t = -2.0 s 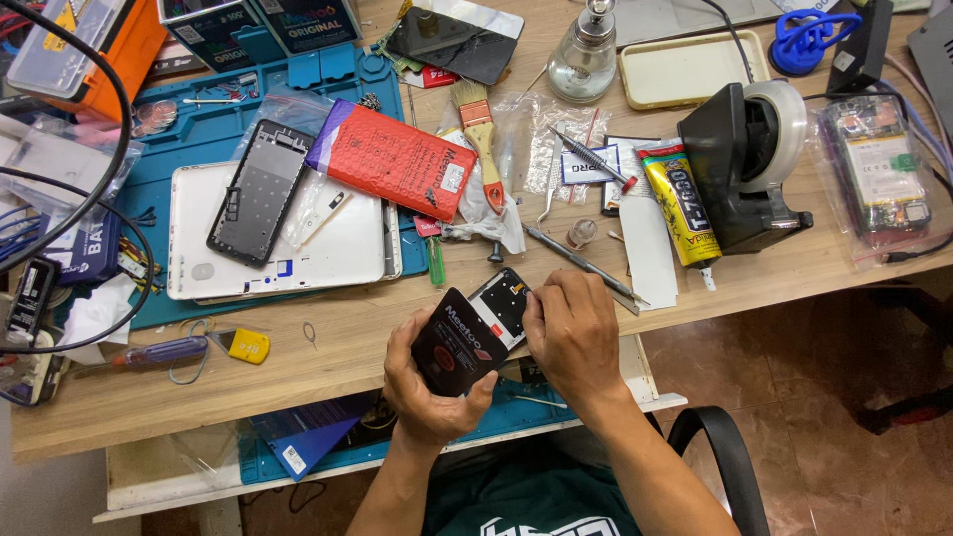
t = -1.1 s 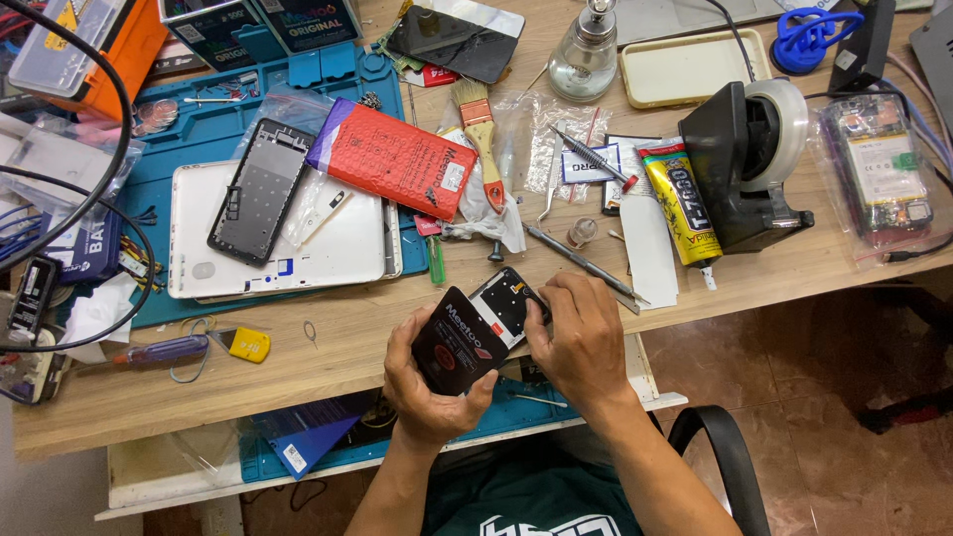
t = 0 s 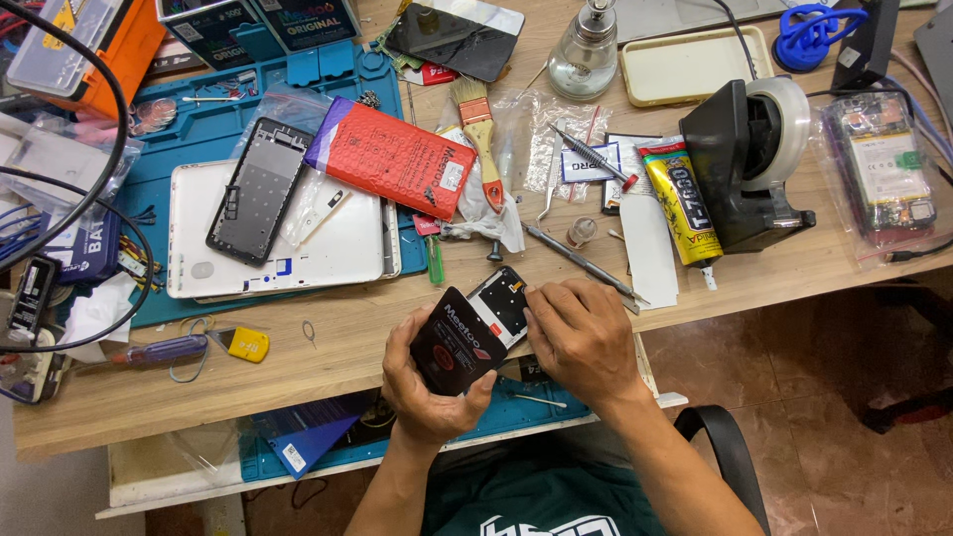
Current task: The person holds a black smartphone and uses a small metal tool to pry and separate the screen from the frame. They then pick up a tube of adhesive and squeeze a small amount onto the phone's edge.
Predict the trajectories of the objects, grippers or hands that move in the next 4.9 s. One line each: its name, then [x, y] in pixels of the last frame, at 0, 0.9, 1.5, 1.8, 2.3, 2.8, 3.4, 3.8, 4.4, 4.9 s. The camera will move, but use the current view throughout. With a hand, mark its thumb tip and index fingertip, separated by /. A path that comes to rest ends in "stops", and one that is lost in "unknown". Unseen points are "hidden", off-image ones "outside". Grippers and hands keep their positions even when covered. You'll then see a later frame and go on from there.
left hand: [490, 376]/[410, 321] [493, 374]/[411, 320] [492, 371]/[413, 319] [493, 372]/[413, 320] [495, 372]/[414, 318] [493, 374]/[412, 319] [494, 371]/[413, 317] [495, 371]/[414, 316] [499, 368]/[419, 315] [508, 352]/[449, 298]
right hand: [529, 306]/[529, 293] [527, 308]/[528, 289] [527, 308]/[530, 292] [526, 308]/[531, 294] [518, 342]/[532, 295] [515, 355]/[537, 291] [511, 352]/[533, 296] [530, 337]/[532, 296] stops

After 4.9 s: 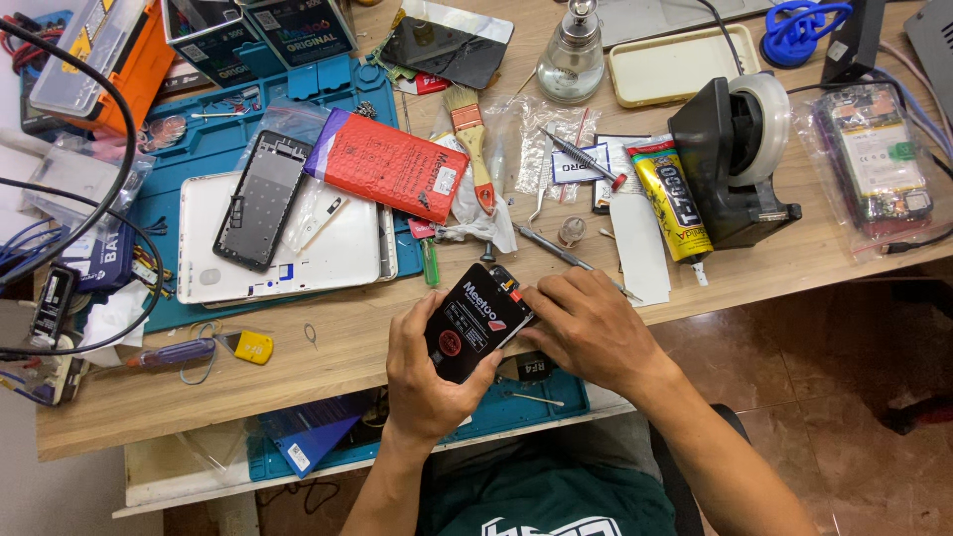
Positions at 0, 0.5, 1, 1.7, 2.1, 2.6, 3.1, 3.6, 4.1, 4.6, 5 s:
left hand: [496, 348]/[436, 297] [497, 347]/[433, 297] [491, 352]/[422, 297] [491, 352]/[421, 298] [490, 353]/[420, 298] [490, 351]/[419, 298] stops
right hand: [521, 332]/[524, 298] [523, 334]/[528, 295] [526, 334]/[530, 294] [523, 334]/[535, 293] [523, 333]/[529, 297] [527, 333]/[535, 294] [525, 299]/[531, 293] [524, 291]/[532, 298] [533, 291]/[538, 298] [548, 294]/[551, 298] [547, 294]/[552, 298]

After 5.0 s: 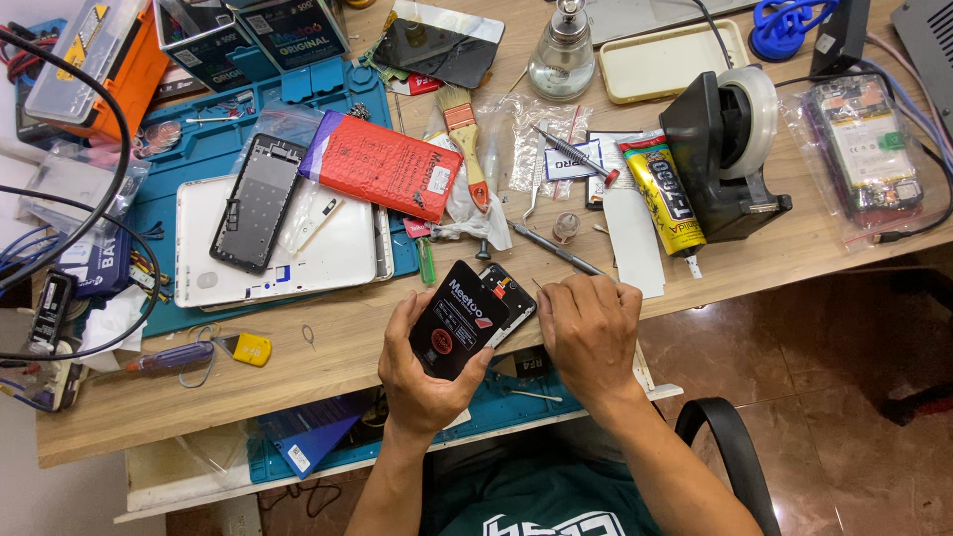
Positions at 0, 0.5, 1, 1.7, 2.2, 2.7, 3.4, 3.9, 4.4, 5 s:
small thin metal pry tool: [536, 284] [537, 284] [534, 284] [534, 286] [559, 332] [566, 304] [562, 294] stops
right hand: [543, 290]/[548, 293] [541, 293]/[549, 290] [542, 282]/[547, 286] [544, 307]/[540, 294] [574, 341]/[564, 338] [574, 310]/[572, 311] [569, 298]/[570, 300] [566, 298]/[568, 299] [572, 309]/[573, 306] [583, 319]/[589, 319]

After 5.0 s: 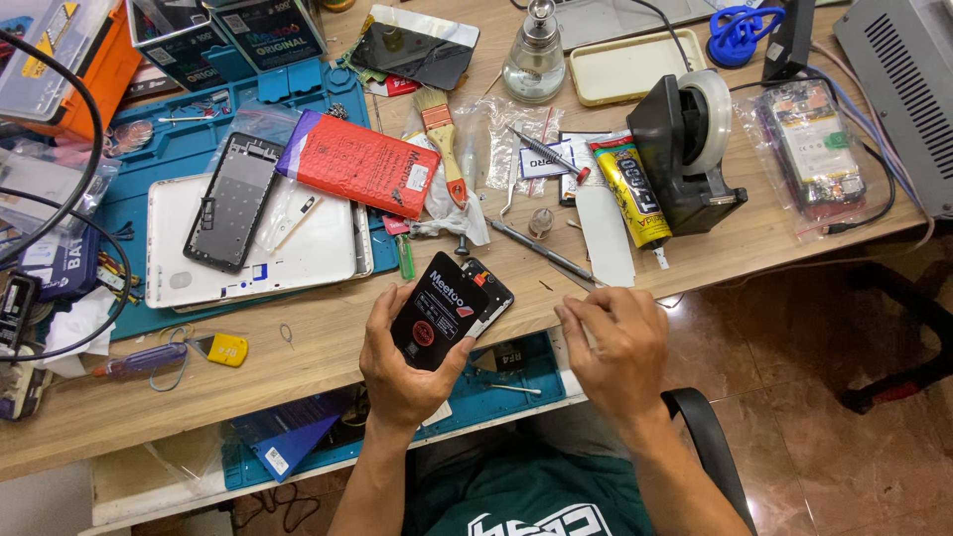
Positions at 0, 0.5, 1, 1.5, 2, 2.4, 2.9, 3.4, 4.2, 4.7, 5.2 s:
black smartphone with Meetoo screen: [447, 313] [445, 314] [440, 313] [458, 313] [465, 312] [470, 313] [471, 319] [451, 331] stops
yellow adhesive tube: [631, 191] [624, 182] [635, 281] [632, 349] [617, 361] [615, 363] [589, 366] [522, 387] [531, 406] [538, 413] [512, 423]
small white tube cap: [661, 259] [699, 274] [760, 297] [680, 266] [653, 282] [644, 287] [604, 286] [569, 315] [587, 327] [597, 334] [634, 301]
left hand: [468, 339]/[390, 285] [465, 343]/[386, 288] [465, 339]/[391, 290] [481, 345]/[420, 280] [491, 339]/[431, 276] [494, 340]/[437, 277] [501, 355]/[435, 287] [519, 405]/[533, 379] [515, 406]/[541, 412] [521, 404]/[547, 418] [495, 414]/[526, 425]
right hand: [562, 305]/[567, 305] [631, 251]/[645, 214] [711, 300]/[779, 253] [681, 297]/[710, 242] [654, 314]/[684, 252] [646, 315]/[674, 257] [605, 322]/[608, 252] [559, 324]/[559, 333] [590, 348]/[580, 345] [596, 339]/[581, 326] [648, 302]/[637, 295]

